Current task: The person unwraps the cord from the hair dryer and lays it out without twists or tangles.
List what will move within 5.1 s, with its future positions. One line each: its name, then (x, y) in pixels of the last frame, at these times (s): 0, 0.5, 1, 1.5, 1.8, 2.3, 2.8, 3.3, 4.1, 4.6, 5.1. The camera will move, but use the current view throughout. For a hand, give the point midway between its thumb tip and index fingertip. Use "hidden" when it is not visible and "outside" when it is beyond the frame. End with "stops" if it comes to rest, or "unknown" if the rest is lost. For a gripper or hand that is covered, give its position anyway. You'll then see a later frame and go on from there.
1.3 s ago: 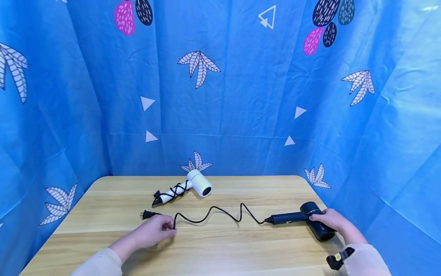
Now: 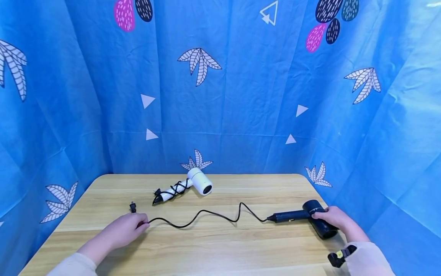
left hand: (143, 229) (132, 235) (124, 239) (126, 235) (127, 236) (128, 235) (132, 234) (136, 230) (145, 216) (151, 206) (163, 201)
right hand: (316, 218) (320, 218) (322, 219) (321, 219) (321, 218) (321, 218) (319, 209) (315, 204) (300, 197) (290, 193) (273, 187)

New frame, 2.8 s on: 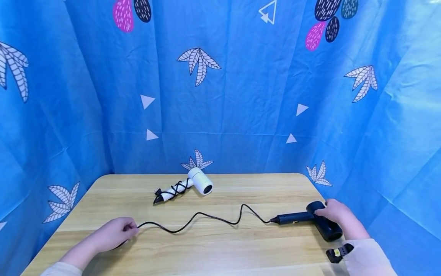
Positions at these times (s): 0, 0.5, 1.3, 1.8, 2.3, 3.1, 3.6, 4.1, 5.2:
left hand: (133, 233) (137, 230) (146, 216) (152, 206) (163, 200) (176, 192) (178, 182) (176, 180) (170, 187)
right hand: (320, 208) (315, 203) (300, 196) (290, 193) (273, 186) (247, 180) (234, 174) (222, 171) (203, 183)

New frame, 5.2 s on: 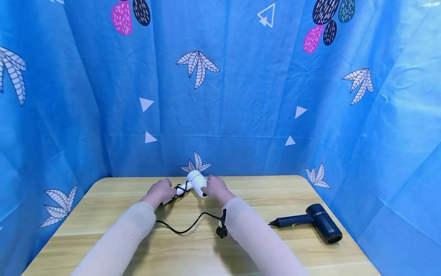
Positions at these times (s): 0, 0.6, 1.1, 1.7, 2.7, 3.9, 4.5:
white hair dryer with cord: (190, 185) (190, 185) (193, 187) (193, 190) (195, 192) (202, 186) (208, 182)
left hand: (169, 190) (170, 197) (170, 201) (170, 204) (168, 206) (176, 198) (181, 195)
right hand: (202, 185) (200, 187) (201, 190) (200, 192) (200, 196) (207, 190) (214, 186)

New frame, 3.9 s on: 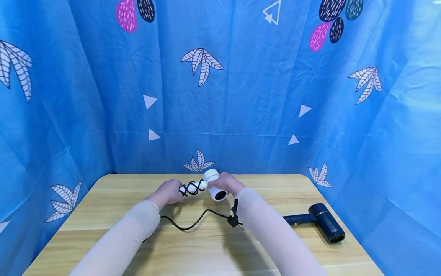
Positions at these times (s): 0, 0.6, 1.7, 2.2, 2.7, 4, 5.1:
white hair dryer with cord: (205, 184) (211, 180) (219, 177) (224, 178) (227, 178) (232, 177) (232, 177)
left hand: (179, 195) (184, 192) (194, 185) (199, 185) stops
right hand: (210, 187) (217, 184) (227, 181) (232, 181) (235, 182) (240, 182) (241, 181)

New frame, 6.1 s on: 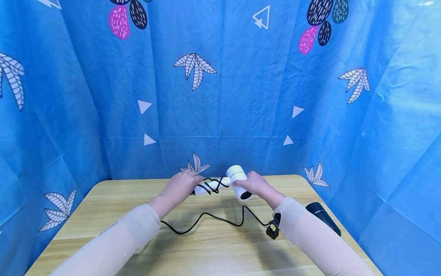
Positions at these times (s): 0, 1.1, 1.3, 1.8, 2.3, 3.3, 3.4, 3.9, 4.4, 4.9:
left hand: (197, 182) (192, 186) (191, 190) (190, 198) (187, 198) (180, 189) (179, 186) (175, 176) (176, 174) (181, 181)

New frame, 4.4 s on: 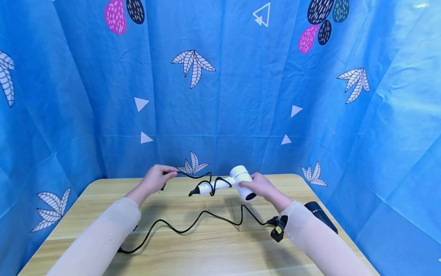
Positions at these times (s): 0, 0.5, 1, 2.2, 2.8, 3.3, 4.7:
white hair dryer with cord: (230, 181) (231, 181) (231, 182) (237, 177) (240, 177) (243, 177) (243, 180)
left hand: (174, 173) (179, 181) (179, 188) (178, 203) (173, 201) (169, 197) (174, 167)
right hand: (240, 185) (240, 186) (241, 186) (248, 182) (250, 182) stops

